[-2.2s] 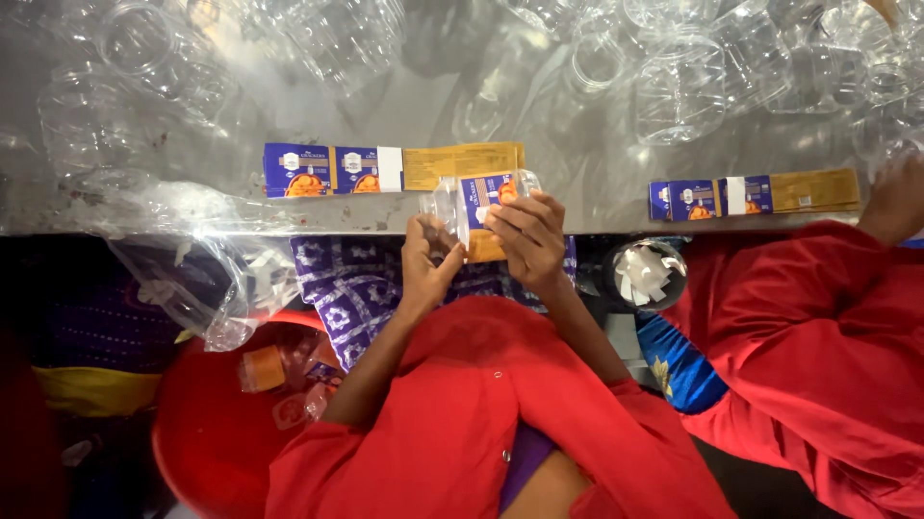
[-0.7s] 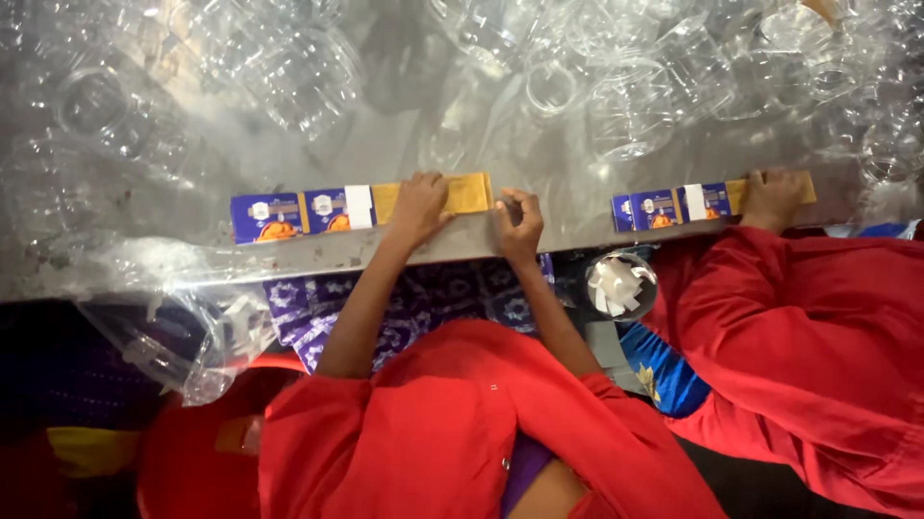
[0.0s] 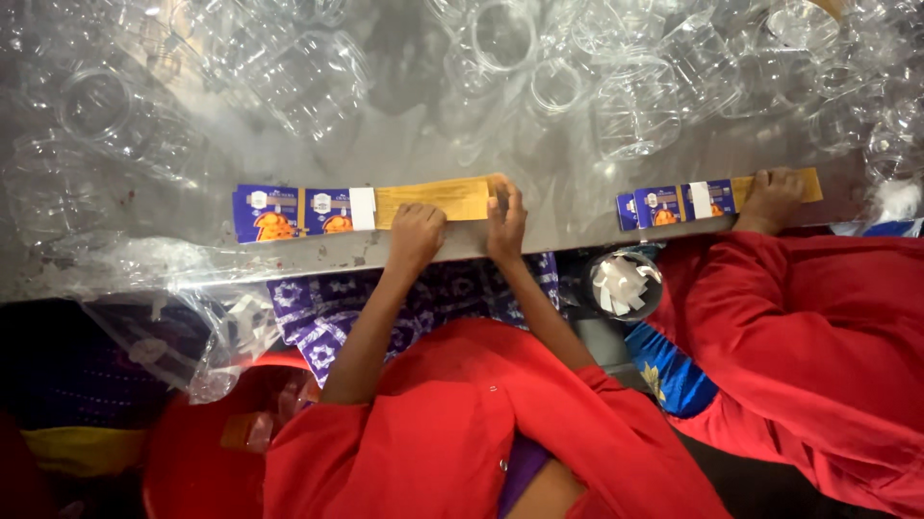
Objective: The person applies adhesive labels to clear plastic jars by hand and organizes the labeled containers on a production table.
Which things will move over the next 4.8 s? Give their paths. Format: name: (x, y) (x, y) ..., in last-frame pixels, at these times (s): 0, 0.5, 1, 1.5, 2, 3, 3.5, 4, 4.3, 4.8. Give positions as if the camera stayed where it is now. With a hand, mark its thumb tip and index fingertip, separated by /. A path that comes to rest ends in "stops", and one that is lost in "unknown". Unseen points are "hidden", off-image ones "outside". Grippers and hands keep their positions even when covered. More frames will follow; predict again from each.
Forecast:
purple and gold label strip: (381, 205) (450, 246) (426, 227) (524, 269) (498, 266) (424, 293) (461, 263) (421, 318) (472, 294) (484, 298)
left hand: (442, 224)/(439, 220) (531, 302)/(532, 293) (417, 259)/(415, 236) (507, 277)/(505, 257) (446, 309)/(455, 282) (456, 275)/(460, 262) (448, 269)/(448, 263) (304, 248)/(302, 254) (464, 281)/(462, 275) (484, 276)/(486, 262)
right hand: (488, 198)/(500, 178) (477, 200)/(489, 179) (457, 225)/(492, 177) (462, 228)/(482, 191) (520, 231)/(514, 225) (464, 266)/(460, 250) (521, 241)/(515, 225) (539, 258)/(528, 257) (489, 261)/(498, 250) (510, 255)/(502, 250)

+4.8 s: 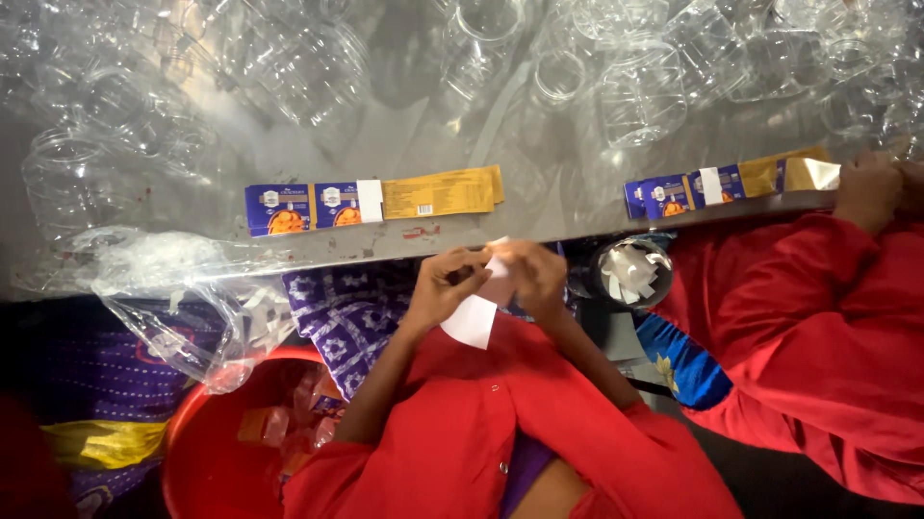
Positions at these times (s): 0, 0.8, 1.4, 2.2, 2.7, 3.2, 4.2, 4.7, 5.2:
purple and gold label strip: (481, 296) (469, 272) (610, 225) (570, 220) (439, 344) (452, 341) (436, 240) (364, 307) (252, 445)
clear plastic jar: (318, 76) (318, 76) (300, 72) (432, 299) (443, 324) (446, 329) (433, 242) (359, 305) (254, 439)
left hand: (484, 272)/(485, 258) (461, 266)/(470, 248) (363, 86)/(317, 41) (427, 281)/(400, 235) (435, 327)/(409, 306) (430, 346)/(412, 314) (421, 256)/(405, 258) (332, 303)/(314, 312) (375, 262)/(363, 252)
right hand: (510, 250)/(501, 245) (586, 247)/(588, 238) (636, 207)/(622, 196) (597, 220)/(603, 215) (483, 301)/(478, 293) (481, 286)/(479, 280) (448, 257)/(445, 246) (461, 246)/(461, 239) (498, 187)/(502, 184)

